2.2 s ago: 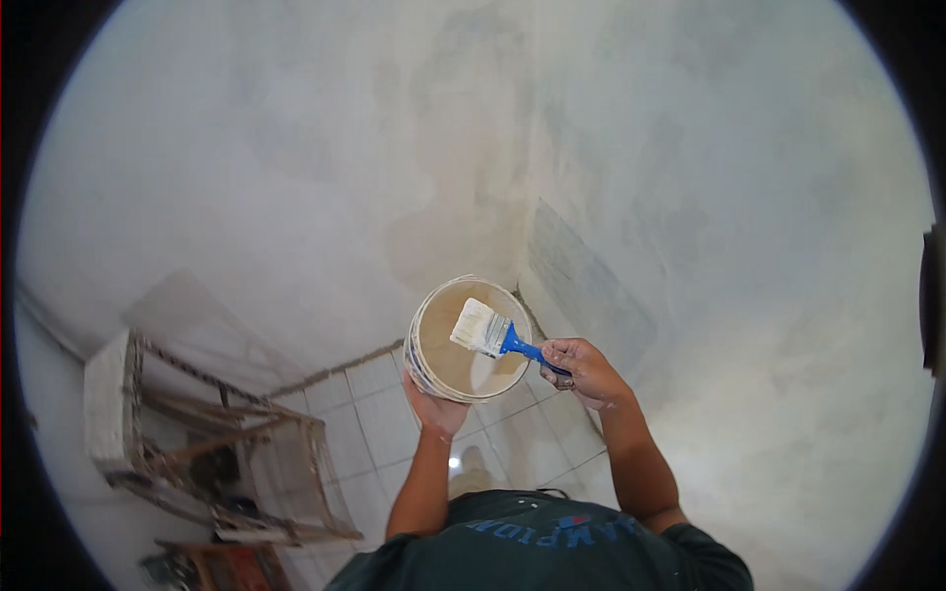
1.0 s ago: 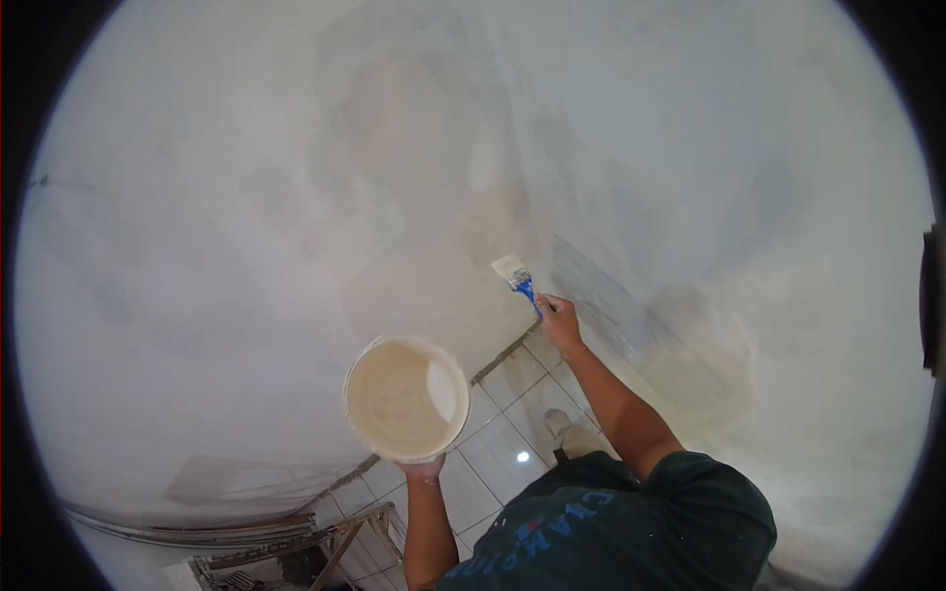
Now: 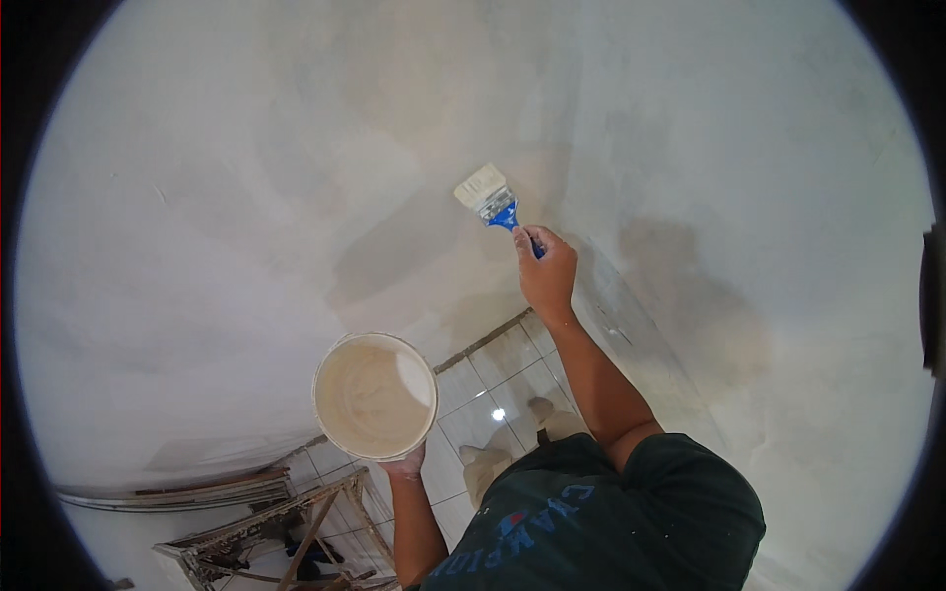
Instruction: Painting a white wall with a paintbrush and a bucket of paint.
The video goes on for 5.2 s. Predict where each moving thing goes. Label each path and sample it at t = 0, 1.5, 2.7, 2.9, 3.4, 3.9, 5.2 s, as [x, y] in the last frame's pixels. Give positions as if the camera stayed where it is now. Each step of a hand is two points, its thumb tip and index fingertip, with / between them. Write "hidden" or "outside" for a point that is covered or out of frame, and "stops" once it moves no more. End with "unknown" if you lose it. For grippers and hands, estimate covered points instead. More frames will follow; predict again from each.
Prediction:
white paint bucket: [375, 397] [379, 386] [382, 368] [385, 358] [390, 360] [383, 348] [404, 332]
blue-handled paintbrush: [503, 214] [522, 279] [560, 141] [558, 165] [527, 240] [429, 371] [469, 283]
left hand: [358, 427]/[378, 399] [356, 418]/[379, 387] [356, 406]/[385, 372] [359, 400]/[387, 366] [335, 408]/[352, 364] [316, 405]/[333, 356] [348, 393]/[375, 345]
right hand: [517, 232]/[520, 237] [525, 284]/[535, 293] [568, 168]/[577, 186] [564, 187]/[569, 200] [556, 264]/[557, 254] [465, 367]/[465, 357] [506, 298]/[488, 296]

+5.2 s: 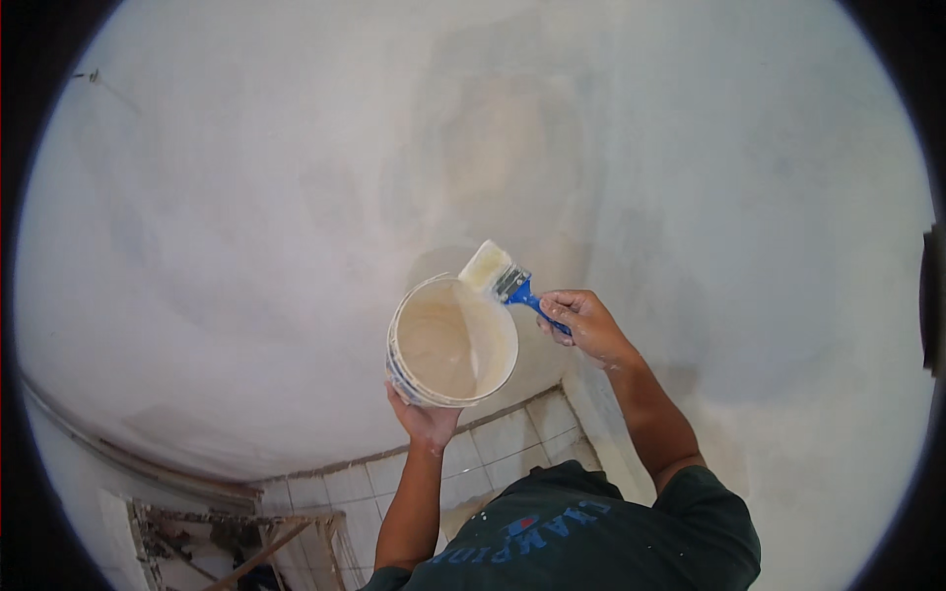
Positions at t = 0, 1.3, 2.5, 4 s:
blue-handled paintbrush: [519, 293] [592, 241] [593, 83] [579, 209]
left hand: [390, 380]/[423, 348] [393, 373]/[426, 343] [398, 368]/[437, 340] [405, 364]/[443, 336]
right hand: [543, 304]/[530, 306] [602, 268]/[602, 260] [621, 107]/[626, 110] [606, 222]/[609, 219]

